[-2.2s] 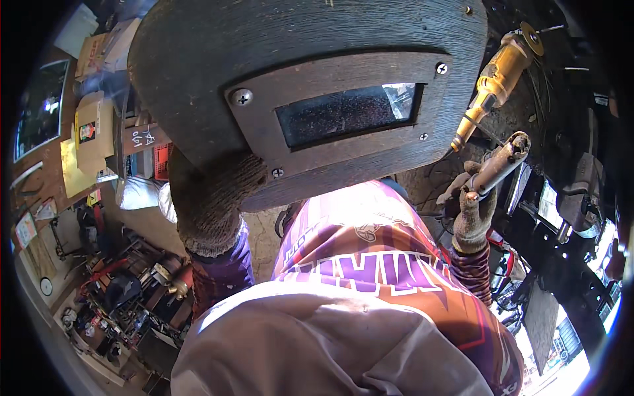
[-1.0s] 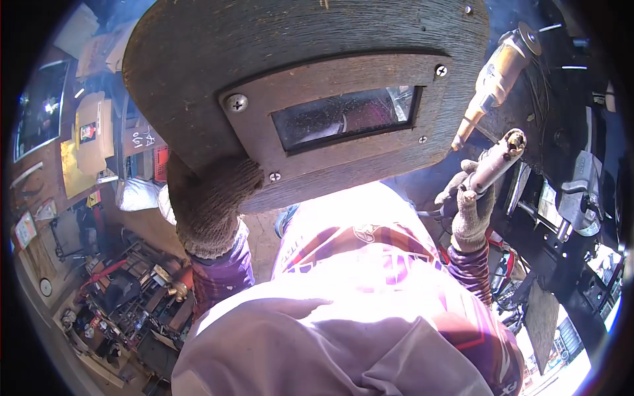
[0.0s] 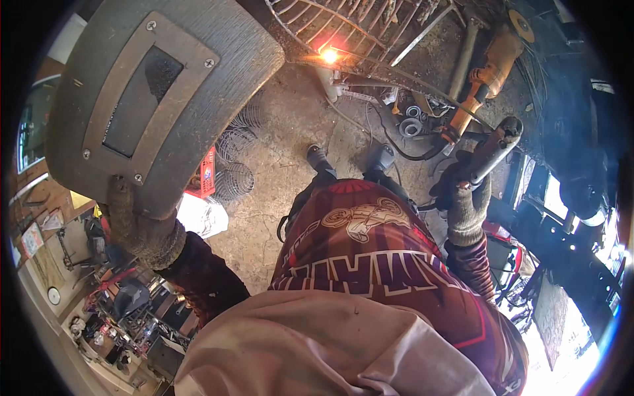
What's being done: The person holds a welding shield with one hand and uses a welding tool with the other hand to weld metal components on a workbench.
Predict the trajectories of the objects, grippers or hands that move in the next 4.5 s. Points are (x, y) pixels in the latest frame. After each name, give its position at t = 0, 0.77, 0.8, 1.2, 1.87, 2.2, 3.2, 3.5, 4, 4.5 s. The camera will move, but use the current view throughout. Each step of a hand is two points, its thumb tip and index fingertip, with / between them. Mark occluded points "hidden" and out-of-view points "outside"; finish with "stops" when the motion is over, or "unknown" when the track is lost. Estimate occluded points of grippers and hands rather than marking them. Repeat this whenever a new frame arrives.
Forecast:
dark handheld welding shield: (158, 99) (262, 93) (264, 93) (282, 98) (178, 90) (262, 96) (287, 101) (282, 99) stops
welding electrode holder with rod: (491, 153) (481, 144) (481, 142) (481, 145) (480, 143) (479, 141) (478, 138) (477, 136) (478, 136) (482, 137)
left hand: (142, 182)/(113, 169) (167, 179)/(162, 143) (168, 180)/(163, 141) (236, 170)/(207, 135) (126, 174)/(121, 143) (206, 172)/(175, 134) (169, 164)/(184, 129) (207, 161)/(185, 127) (226, 169)/(193, 128) (186, 166)/(180, 131)
right hand: (463, 183)/(461, 152) (452, 174)/(452, 147) (452, 173)/(451, 147) (452, 175)/(452, 148) (448, 175)/(450, 148) (450, 174)/(451, 144) (449, 173)/(452, 141) (450, 171)/(448, 141) stops

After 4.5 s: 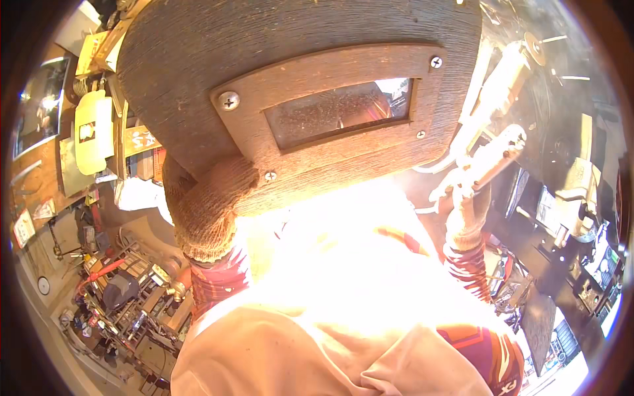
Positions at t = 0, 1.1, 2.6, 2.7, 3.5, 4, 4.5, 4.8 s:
dark handheld welding shield: (309, 99) (168, 89) (289, 86) (307, 93) (316, 92) (316, 91) (316, 93) (299, 87)
welding electrode holder with rod: (493, 158) (493, 163) (483, 164) (483, 163) (483, 162) (485, 162) (484, 162) (491, 174)
left hand: (202, 168)/(195, 127) (139, 183)/(117, 166) (189, 170)/(165, 124) (202, 175)/(180, 122) (202, 151)/(196, 112) (188, 148)/(191, 112) (202, 155)/(188, 118) (211, 160)/(188, 131)
right hand: (466, 188)/(464, 157) (467, 193)/(465, 162) (454, 191)/(458, 160) (454, 191)/(459, 160) (452, 192)/(459, 160) (456, 190)/(458, 158) (454, 189)/(457, 159) (460, 197)/(464, 163)

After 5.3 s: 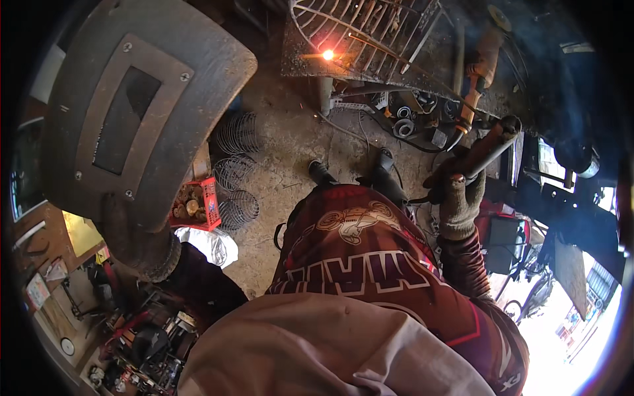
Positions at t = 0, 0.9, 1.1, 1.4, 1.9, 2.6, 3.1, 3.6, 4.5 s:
dark handheld welding shield: (141, 111) (153, 103) (147, 95) (165, 89) (176, 81) (279, 89) (283, 88) (249, 84) (307, 96)
welding electrode holder with rod: (487, 148) (473, 135) (465, 137) (460, 141) (462, 141) (465, 133) (467, 136) (454, 165) (520, 226)
left hand: (135, 203)/(111, 188) (114, 220)/(95, 177) (113, 211)/(88, 181) (131, 192)/(108, 176) (140, 189)/(114, 170) (190, 171)/(170, 131) (196, 156)/(177, 127) (174, 177)/(158, 161) (230, 146)/(223, 132)
right hand: (459, 178)/(457, 146) (452, 168)/(445, 138) (441, 170)/(440, 141) (436, 173)/(437, 145) (438, 174)/(437, 147) (441, 165)/(440, 142) (442, 168)/(440, 144) (418, 178)/(442, 142) (499, 223)/(503, 205)

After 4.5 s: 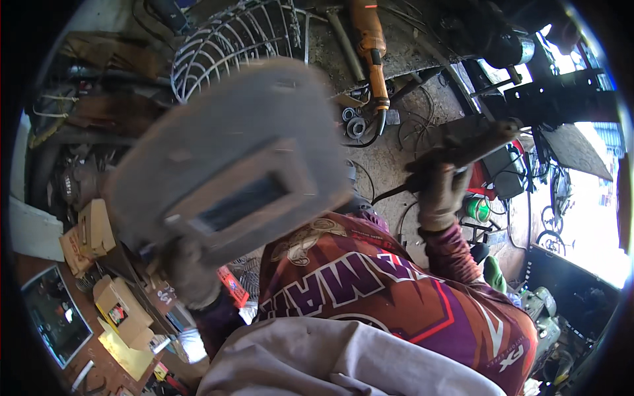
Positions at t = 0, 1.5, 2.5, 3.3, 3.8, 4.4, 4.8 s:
dark handheld welding shield: (233, 166) (199, 234) (186, 194) (219, 168) (119, 220) (222, 173) (230, 171)
welding electrode holder with rod: (475, 148) (450, 128) (371, 119) (377, 114) (380, 115) (373, 116) (373, 115)
left hand: (199, 235)/(190, 227) (179, 295)/(176, 272) (150, 285)/(138, 256) (174, 238)/(154, 222) (114, 303)/(98, 293) (179, 247)/(153, 229) (187, 255)/(170, 241)
right hand: (450, 161)/(450, 142) (438, 156)/(422, 127) (362, 162)/(356, 136) (367, 156)/(361, 136) (369, 157)/(361, 132) stops

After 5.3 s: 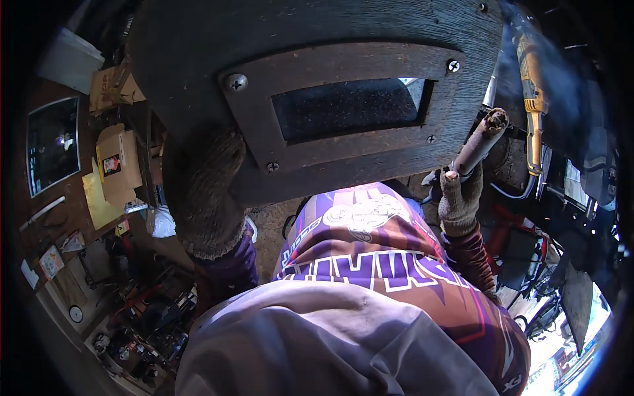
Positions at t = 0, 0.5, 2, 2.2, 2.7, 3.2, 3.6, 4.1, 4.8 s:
dark handheld welding shield: (324, 99) (325, 97) (149, 85) (153, 86) (162, 88) (186, 91) (183, 86) (278, 96) (165, 77)
welding electrode holder with rod: (478, 144) (478, 142) (480, 146) (478, 144) (478, 141) (478, 138) (476, 127) stops
left hand: (205, 155)/(178, 123) (169, 162)/(189, 122) (109, 186)/(92, 170) (118, 179)/(100, 167) (108, 188)/(103, 160) (117, 186)/(110, 156) (111, 187)/(115, 149) (165, 182)/(166, 129) (92, 189)/(97, 144)
right hand: (450, 174)/(454, 144) (449, 172)/(455, 140) (453, 177)/(451, 148) (450, 175)/(449, 148) (449, 172)/(448, 146) (449, 169)/(449, 141) (446, 160)/(447, 134) stops

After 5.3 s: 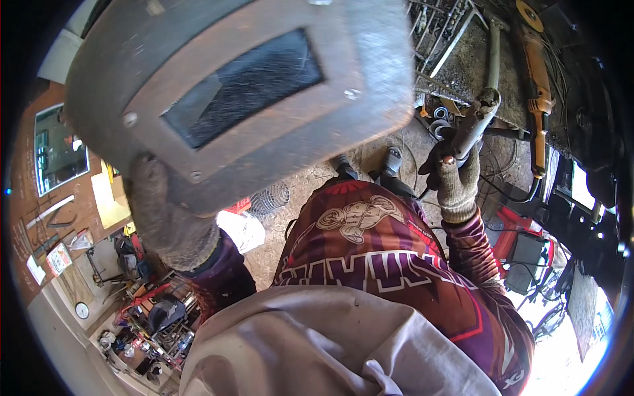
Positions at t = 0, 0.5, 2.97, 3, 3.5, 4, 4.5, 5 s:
dark handheld welding shield: (243, 89) (295, 94) (201, 79) (180, 90) (465, 179) (500, 201) (505, 192) (502, 183)
welding electrode holder with rod: (474, 125) (474, 124) (482, 153) (486, 157) (551, 224) (558, 278) (560, 264) (567, 250)
curved metal wire basket: (424, 32) (424, 32) (424, 32) (424, 32) (424, 32) (424, 32) (380, 16) (373, 1)
left hand: (136, 179)/(142, 123) (201, 167)/(171, 138) (152, 179)/(137, 160) (150, 180)/(135, 162) (392, 177)/(412, 159) (431, 80)/(441, 28) outside outside
right hand: (447, 158)/(447, 132) (447, 157)/(447, 130) (461, 168)/(467, 146) (463, 171)/(470, 150) (494, 239)/(525, 203) (523, 270)/(536, 246) (530, 257)/(541, 237) (533, 243)/(546, 224)

